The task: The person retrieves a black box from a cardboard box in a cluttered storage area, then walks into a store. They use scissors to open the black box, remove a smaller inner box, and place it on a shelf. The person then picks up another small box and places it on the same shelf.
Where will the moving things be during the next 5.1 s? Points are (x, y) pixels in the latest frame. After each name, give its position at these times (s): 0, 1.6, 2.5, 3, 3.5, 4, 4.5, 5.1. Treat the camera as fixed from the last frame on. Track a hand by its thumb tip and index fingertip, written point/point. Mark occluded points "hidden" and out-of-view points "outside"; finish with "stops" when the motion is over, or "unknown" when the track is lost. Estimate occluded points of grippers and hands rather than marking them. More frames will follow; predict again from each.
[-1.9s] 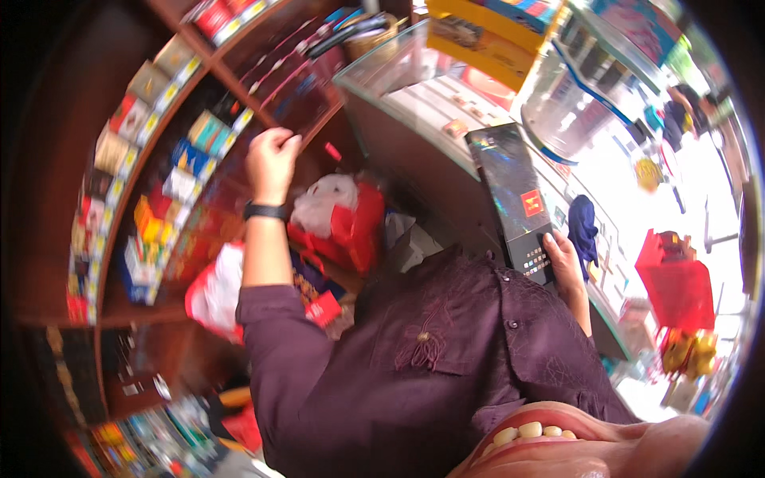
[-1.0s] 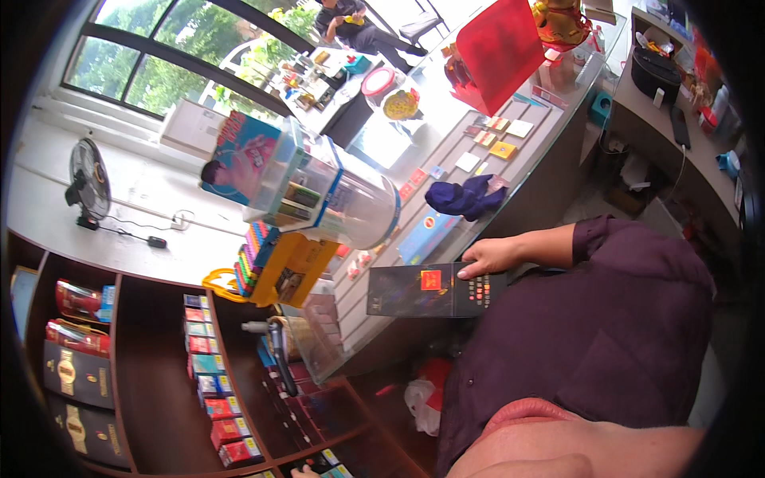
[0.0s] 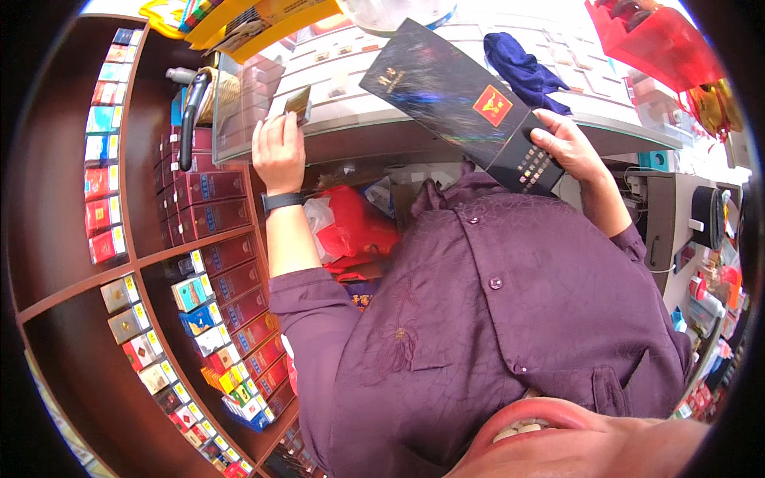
long black cigarette carton with red emblem: (464, 108) (501, 74) (421, 77) (407, 97) (496, 127) (609, 138) (620, 116) (547, 108)
small black cigarette pack: (298, 105) (277, 120) (307, 113) stops
left hand: (295, 126)/(291, 114) (266, 143)/(283, 139) (405, 96)/(396, 73) (401, 110)/(385, 81) (475, 146)/(469, 122) (603, 158)/(588, 135) (602, 117)/(594, 96) (514, 112)/(514, 104)
right hand: (531, 131)/(516, 126) (548, 86)/(524, 83) (500, 100)/(487, 95) (470, 112)/(459, 91) (530, 144)/(512, 133) (630, 162)/(609, 143) (639, 143)/(618, 130) (575, 124)/(561, 123)

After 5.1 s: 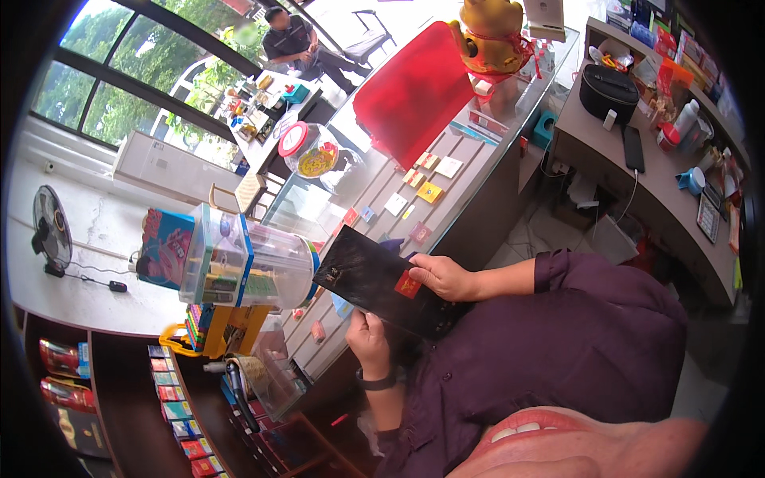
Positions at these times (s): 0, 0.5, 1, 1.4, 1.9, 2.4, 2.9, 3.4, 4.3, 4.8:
long black cigarette carton with red emblem: (388, 283) (385, 290) (385, 293) (380, 301) (377, 295) (361, 298) (360, 299) (352, 282) (351, 298) (351, 319)
left hand: (370, 311)/(372, 301) (370, 315)/(371, 303) (367, 321)/(366, 308) (348, 318)/(343, 304) (346, 319)/(344, 307) (356, 330)/(355, 323) (352, 332)/(348, 315) (357, 324)/(367, 323) (368, 340)/(375, 340) (362, 358)/(371, 359)
right hand: (409, 272)/(411, 273) (408, 274)/(410, 273) (404, 276)/(397, 275) (398, 277)/(394, 278) (384, 265)/(385, 267) (372, 279)/(374, 275) (365, 279)/(374, 281) (366, 263)/(370, 272) (365, 276)/(368, 287) (357, 289)/(356, 302)

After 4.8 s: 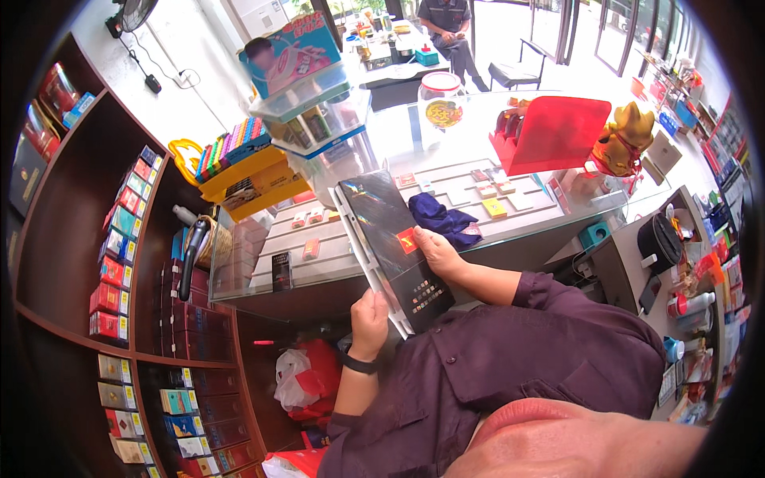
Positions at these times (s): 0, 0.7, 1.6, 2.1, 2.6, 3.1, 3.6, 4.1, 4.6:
long black cigarette carton with red emblem: (392, 251) (338, 272) (315, 260) (319, 249) (322, 246) (318, 238) (313, 234) (326, 249) (319, 248)
left hand: (380, 292)/(384, 299) (317, 297)/(325, 301) (299, 272)/(303, 265) (306, 266)/(305, 274) (307, 262)/(308, 270) (312, 260)/(312, 267) (323, 263)/(324, 270) (325, 261)/(325, 274) (334, 254)/(322, 260)
right hand: (416, 229)/(402, 240) (427, 211)/(411, 208) unknown

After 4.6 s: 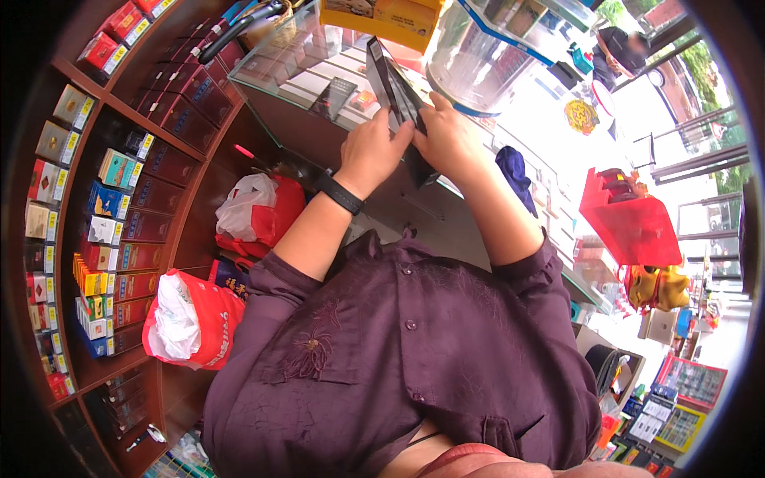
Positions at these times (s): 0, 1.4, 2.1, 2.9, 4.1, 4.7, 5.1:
long black cigarette carton with red emblem: (400, 108) (408, 110) (387, 81) (415, 120) (420, 117) (433, 138) (424, 123)
small black cigarette pack with red emblem: hidden hidden hidden hidden (442, 103) (454, 106) (416, 153)
small black cigarette pack with red emblem: hidden hidden hidden hidden (446, 80) (460, 59) (434, 100)
left hand: (412, 127)/(390, 120) (395, 88)/(395, 81) (388, 88)/(369, 68) (410, 95)/(394, 68) (416, 88)/(395, 59) (412, 117)/(401, 77) (369, 101)/(392, 93)
right hand: (415, 131)/(425, 120) (403, 110)/(421, 100) (406, 107)/(411, 102) (425, 106)/(429, 110) (441, 82)/(454, 67) (489, 82)/(489, 75) (467, 126)/(459, 112)

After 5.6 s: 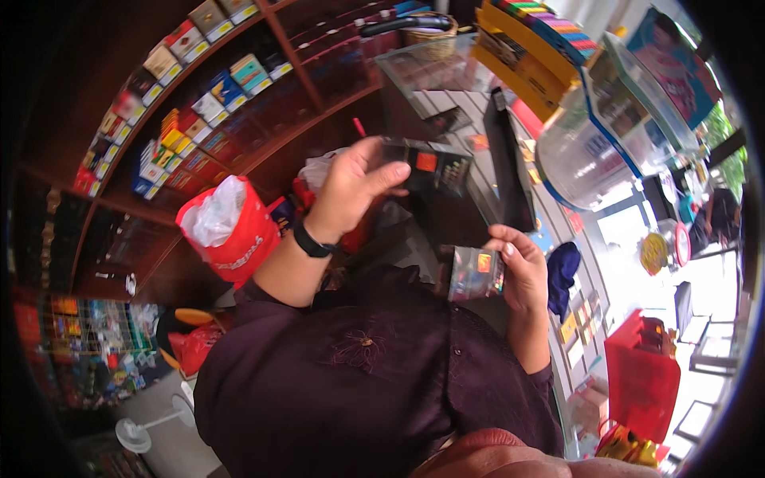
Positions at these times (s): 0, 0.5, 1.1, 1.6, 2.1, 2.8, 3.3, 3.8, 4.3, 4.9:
small black cigarette pack with red emblem: (426, 166) (259, 56) (265, 45) (262, 44) (261, 48) (263, 49) (264, 50) (264, 50) (264, 50) hidden
small black cigarette pack with red emblem: (471, 272) (468, 256) (445, 243) (442, 246) (436, 245) (433, 243) (437, 243) (414, 151) (412, 152) (261, 53)
left hand: (400, 164)/(404, 147) (269, 57)/(266, 45) (276, 46)/(270, 40) (276, 43)/(267, 38) (270, 50)/(270, 39) (277, 48)/(274, 34) (274, 58)/(263, 37) (394, 151)/(409, 127) (394, 157)/(402, 134) (269, 57)/(266, 46)
right hand: (504, 246)/(493, 229) (500, 227)/(488, 213) (474, 211)/(469, 199) (469, 212)/(465, 201) (465, 211)/(463, 201) (461, 211)/(459, 202) (468, 213)/(467, 204) (468, 155)/(470, 152) (436, 181)/(456, 158) (430, 207)/(431, 200)

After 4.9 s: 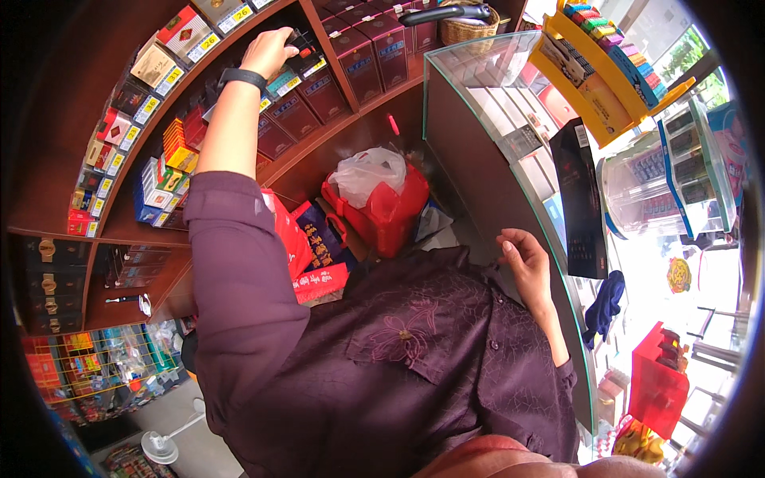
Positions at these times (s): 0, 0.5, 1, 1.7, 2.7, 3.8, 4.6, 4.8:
long black cigarette carton with red emblem: (580, 198) (580, 198) (580, 198) (580, 198) (580, 198) (587, 175) (593, 214) (592, 214)
small black cigarette pack with red emblem: (300, 49) (294, 33) (292, 34) (303, 39) stops
left hand: (295, 49)/(289, 35) (294, 35)/(283, 29) (288, 40)/(285, 25) (305, 50)/(294, 24) (266, 54)/(269, 38) (562, 204)/(587, 199) (571, 208)/(582, 210) (570, 210)/(583, 211)
right hand: (505, 243)/(504, 232) (502, 245)/(502, 235) (501, 248)/(500, 238) (504, 251)/(503, 242) (579, 348)/(602, 331) (578, 227)/(584, 204) (605, 226)/(602, 215) (595, 229)/(599, 223)

